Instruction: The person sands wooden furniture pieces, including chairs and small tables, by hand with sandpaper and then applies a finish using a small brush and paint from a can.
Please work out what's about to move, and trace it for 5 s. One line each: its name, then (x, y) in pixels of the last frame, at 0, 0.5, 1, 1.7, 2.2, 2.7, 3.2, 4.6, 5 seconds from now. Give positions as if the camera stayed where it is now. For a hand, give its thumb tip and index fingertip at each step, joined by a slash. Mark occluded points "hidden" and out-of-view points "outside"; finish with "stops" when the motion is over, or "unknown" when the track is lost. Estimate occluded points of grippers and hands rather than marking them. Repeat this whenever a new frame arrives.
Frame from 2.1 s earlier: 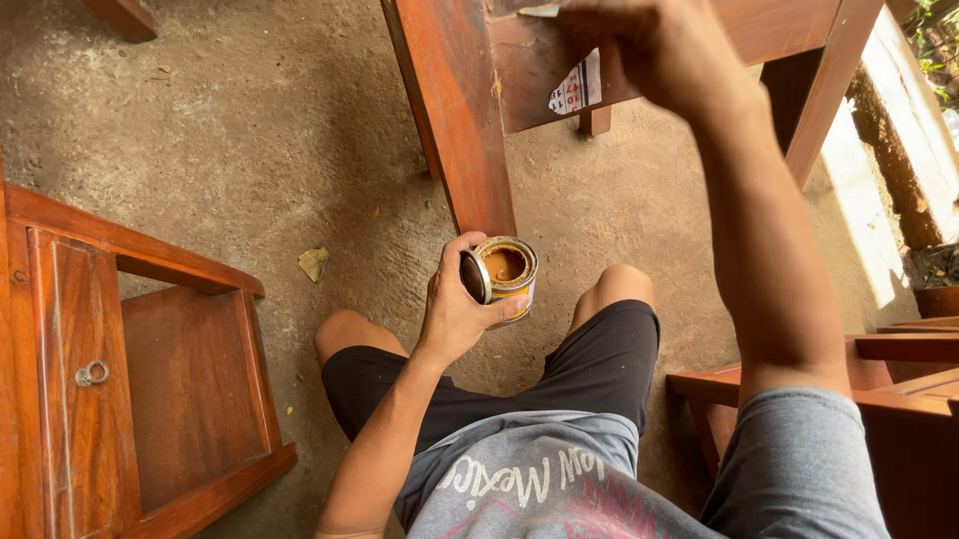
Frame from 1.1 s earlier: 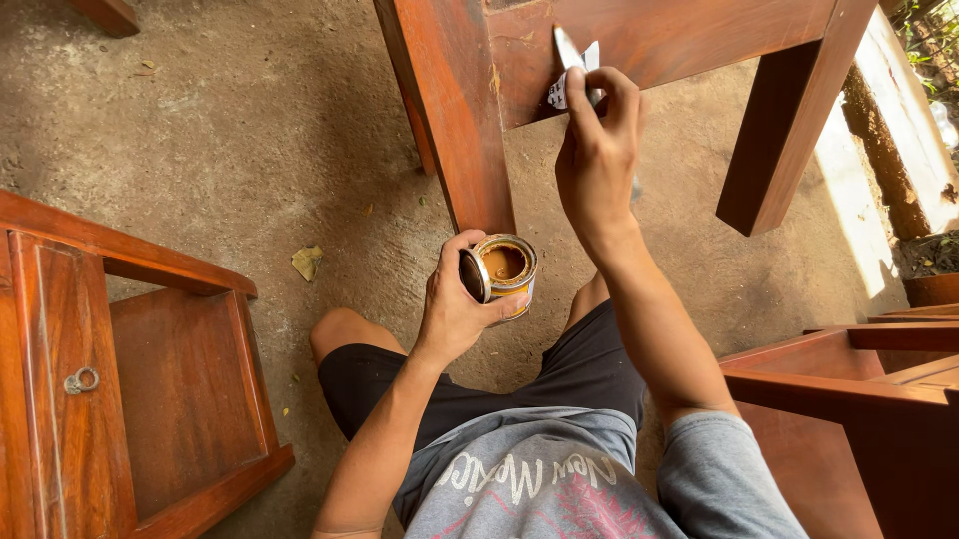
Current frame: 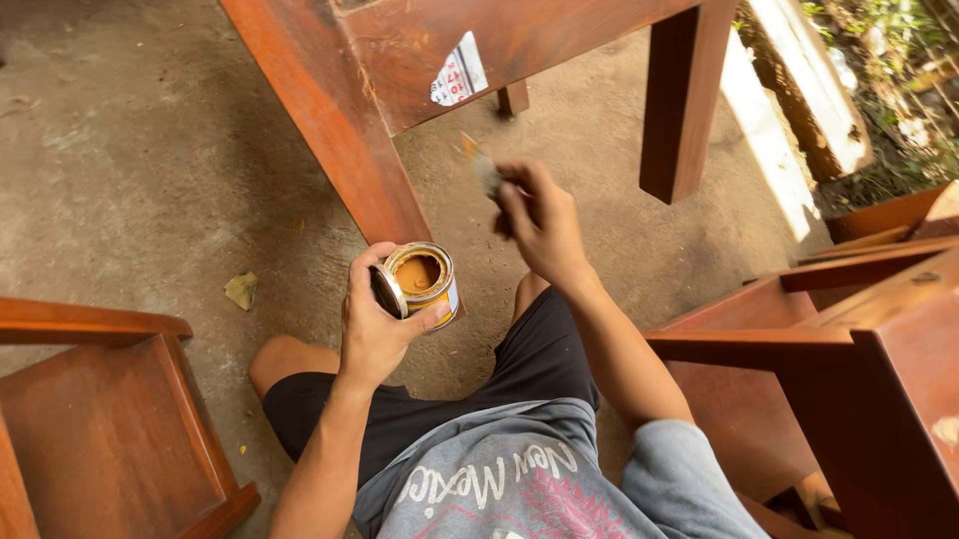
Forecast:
small tin of wood filler with lid: (420, 281) (431, 291) (423, 291) (391, 296) (374, 289) (370, 285) (371, 286) (375, 288) (377, 291)
small metal knife: (491, 180) (526, 220) (494, 282) (490, 198) (456, 131) (451, 138) (447, 136) (423, 133) (427, 148)
left hand: (446, 306)/(393, 251) (458, 314)/(400, 256) (452, 316)/(390, 260) (421, 324)/(363, 262) (399, 325)/(357, 252) (393, 325)/(355, 250) (393, 325)/(357, 251) (399, 322)/(355, 251) (404, 322)/(360, 253)
right hand: (504, 190)/(498, 173) (537, 230)/(530, 204) (495, 301)/(473, 280) (483, 221)/(483, 200) (453, 177)/(459, 135) (439, 175)/(452, 133) (429, 169)/(446, 127) (442, 175)/(440, 129) (456, 191)/(440, 147)

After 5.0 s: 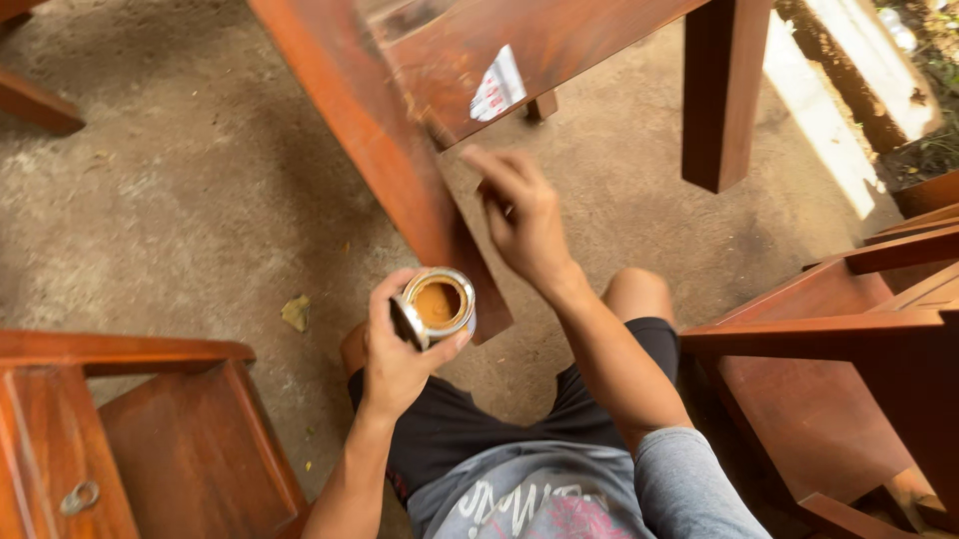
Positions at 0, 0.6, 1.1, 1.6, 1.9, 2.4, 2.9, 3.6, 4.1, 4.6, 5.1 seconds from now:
small tin of wood filler with lid: (437, 305) (464, 283) (496, 241) (510, 148) (518, 187) (502, 261) (490, 288) (481, 305) (479, 301) stops
small metal knife: (462, 154) (552, 223) (555, 203) (696, 68) (733, 104) (616, 84) (540, 72) (516, 85) (535, 70) (508, 94) (554, 58)
left hand: (469, 332)/(415, 271) (493, 312)/(435, 249) (520, 277)/(459, 188) (559, 219)/(459, 74) (564, 241)/(492, 119) (519, 283)/(484, 214) (491, 291)/(456, 261) (515, 322)/(466, 282) (515, 318)/(461, 279) (512, 319)/(459, 279) (509, 314)/(455, 273)
right hand: (497, 191)/(475, 151) (552, 236)/(552, 213) (574, 222)/(540, 204) (733, 83)/(700, 38) (732, 125)/(734, 90) (619, 107)/(617, 74) (544, 103)/(541, 53) (526, 116)/(517, 65) (535, 112)/(531, 59) (521, 123)/(509, 73) (557, 101)/(555, 44)

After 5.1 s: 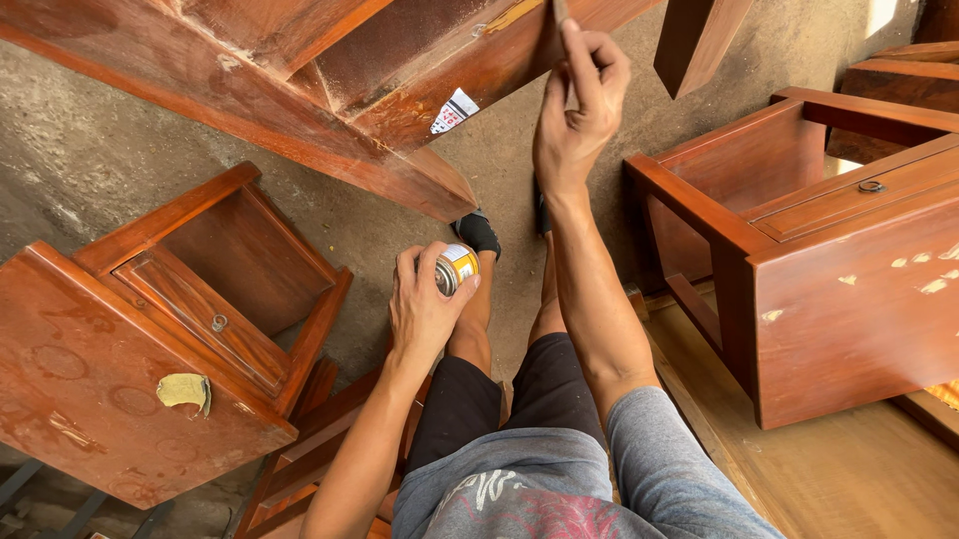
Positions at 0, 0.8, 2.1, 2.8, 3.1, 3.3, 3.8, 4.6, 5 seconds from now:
small tin of wood filler with lid: (456, 266) (453, 269) (453, 264) (461, 261) (464, 273) (475, 270) (574, 238) (517, 296) (409, 383)
small metal knife: (563, 25) (524, 53) (551, 56) (501, 78) (524, 127) (588, 158) (653, 200) (598, 263) (449, 338)
left hand: (477, 282)/(441, 244) (476, 282)/(440, 244) (473, 279)/(438, 240) (479, 279)/(446, 241) (485, 285)/(440, 230) (493, 282)/(446, 219) (591, 255)/(549, 206) (545, 312)/(476, 283) (438, 397)/(358, 371)
right hand: (557, 71)/(562, 31) (533, 80)/(529, 42) (552, 70)/(548, 39) (521, 91)/(506, 61) (531, 142)/(530, 121) (586, 170)/(590, 151) (655, 207)/(659, 191) (614, 284)/(606, 254) (474, 347)/(449, 335)

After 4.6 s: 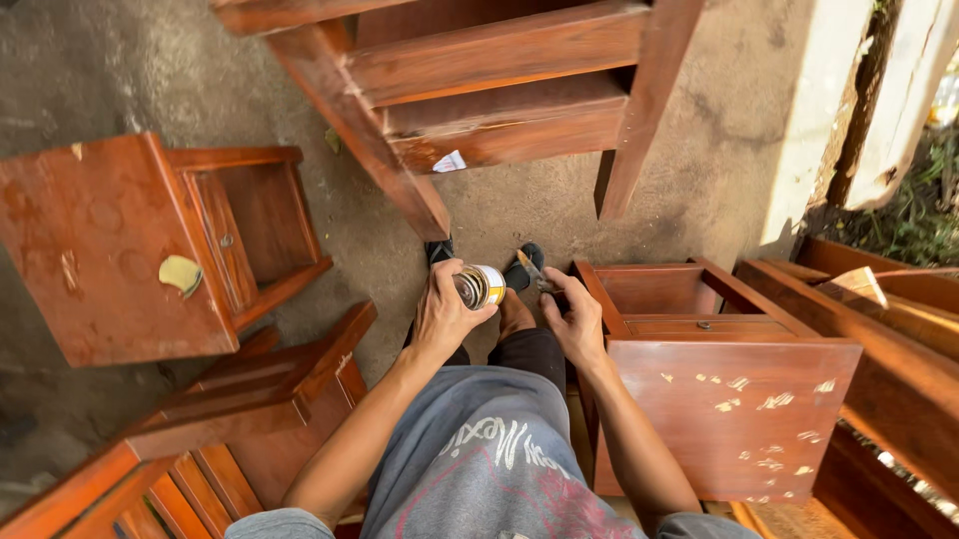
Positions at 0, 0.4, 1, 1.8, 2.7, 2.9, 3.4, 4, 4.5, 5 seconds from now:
small tin of wood filler with lid: (479, 286) (389, 307) (180, 244) (186, 176) (186, 172) stops
small metal knife: (539, 279) (441, 270) (233, 138) (285, 62) (260, 49) (278, 38) (257, 52) (293, 68) (303, 59) (274, 66)
left hand: (493, 308)/(458, 264) (402, 329)/(361, 282) (200, 255)/(153, 211) (190, 200)/(176, 142) (190, 196)/(178, 139) stops
right hand: (545, 296)/(546, 273) (453, 283)/(443, 266) (243, 152)/(230, 136) (275, 78)/(290, 59) (246, 66)/(259, 41) (262, 59)/(277, 36) (252, 78)/(252, 45) (284, 97)/(282, 62) (294, 96)/(293, 63) (286, 101)/(275, 63)

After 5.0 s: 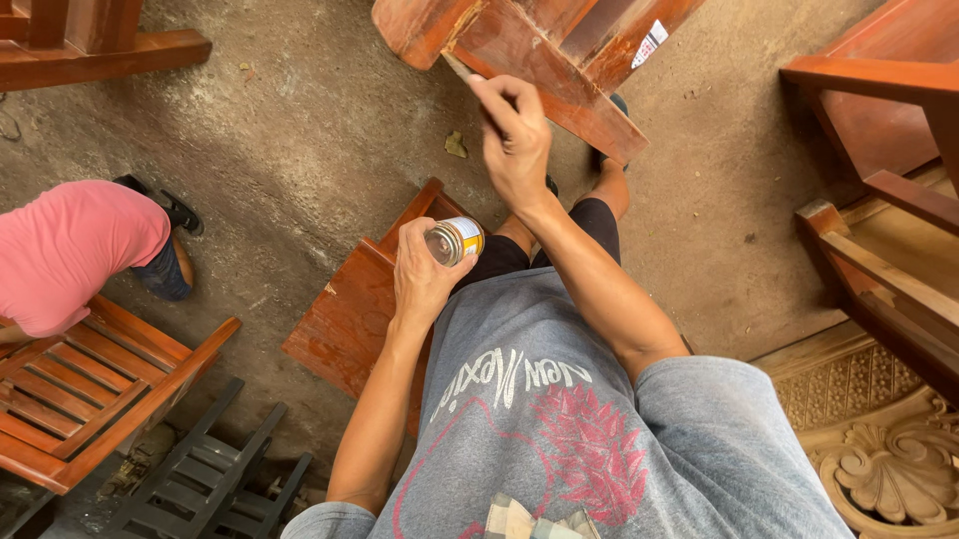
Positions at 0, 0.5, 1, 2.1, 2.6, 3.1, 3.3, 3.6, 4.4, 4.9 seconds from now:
small tin of wood filler with lid: (456, 241) (450, 240) (449, 239) (458, 237) (461, 236) (461, 233) (459, 230) (455, 226) (454, 210) (451, 208)
small metal knife: (470, 79) (477, 77) (478, 67) (516, 48) (494, 61) (516, 60) (505, 62) (511, 67) outside outside
left hand: (472, 257)/(430, 220) (468, 252)/(427, 217) (468, 251)/(427, 217) (472, 253)/(432, 216) (474, 254)/(432, 218) (475, 253)/(433, 216) (475, 251)/(432, 216) (479, 245)/(432, 214) (497, 227)/(441, 209) (503, 221)/(444, 212)
right hand: (495, 107)/(476, 71) (502, 105)/(486, 69) (507, 91)/(489, 56) (518, 83)/(521, 48) (496, 95)/(501, 58) (516, 94)/(514, 58) (513, 96)/(510, 61) (523, 83)/(520, 49) outside outside

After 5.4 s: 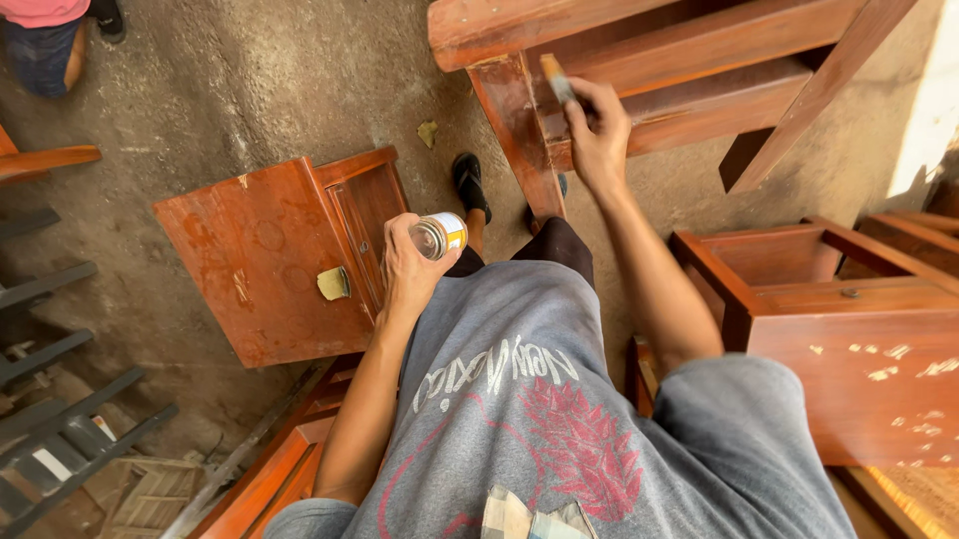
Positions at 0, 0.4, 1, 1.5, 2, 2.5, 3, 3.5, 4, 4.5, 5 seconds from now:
small tin of wood filler with lid: (437, 235) (437, 240) (405, 256) (348, 303) (263, 335) (294, 350) stops
small metal knife: (566, 94) (524, 149) (436, 258) (361, 313) (319, 349) (288, 362) stops
folded piece of sandpaper: (333, 283) (333, 283) (333, 283) (333, 283) (333, 283) (336, 317) (392, 342) (388, 363) (453, 403) (592, 508) (678, 521)
left hand: (455, 249)/(414, 214) (456, 256)/(407, 221) (429, 269)/(381, 252) (381, 309)/(323, 305) (284, 327)/(242, 327) (333, 340)/(312, 333) (377, 358)/(376, 351) (360, 381)/(371, 373) (407, 424)/(423, 419) outside outside
right hand: (563, 102)/(553, 85) (533, 154)/(534, 132) (445, 287)/(403, 258) (390, 309)/(361, 292) (352, 347)/(337, 330) (318, 357)/(309, 345) (309, 351)/(304, 350) (307, 349)/(295, 337) (440, 486)/(440, 445) outside outside

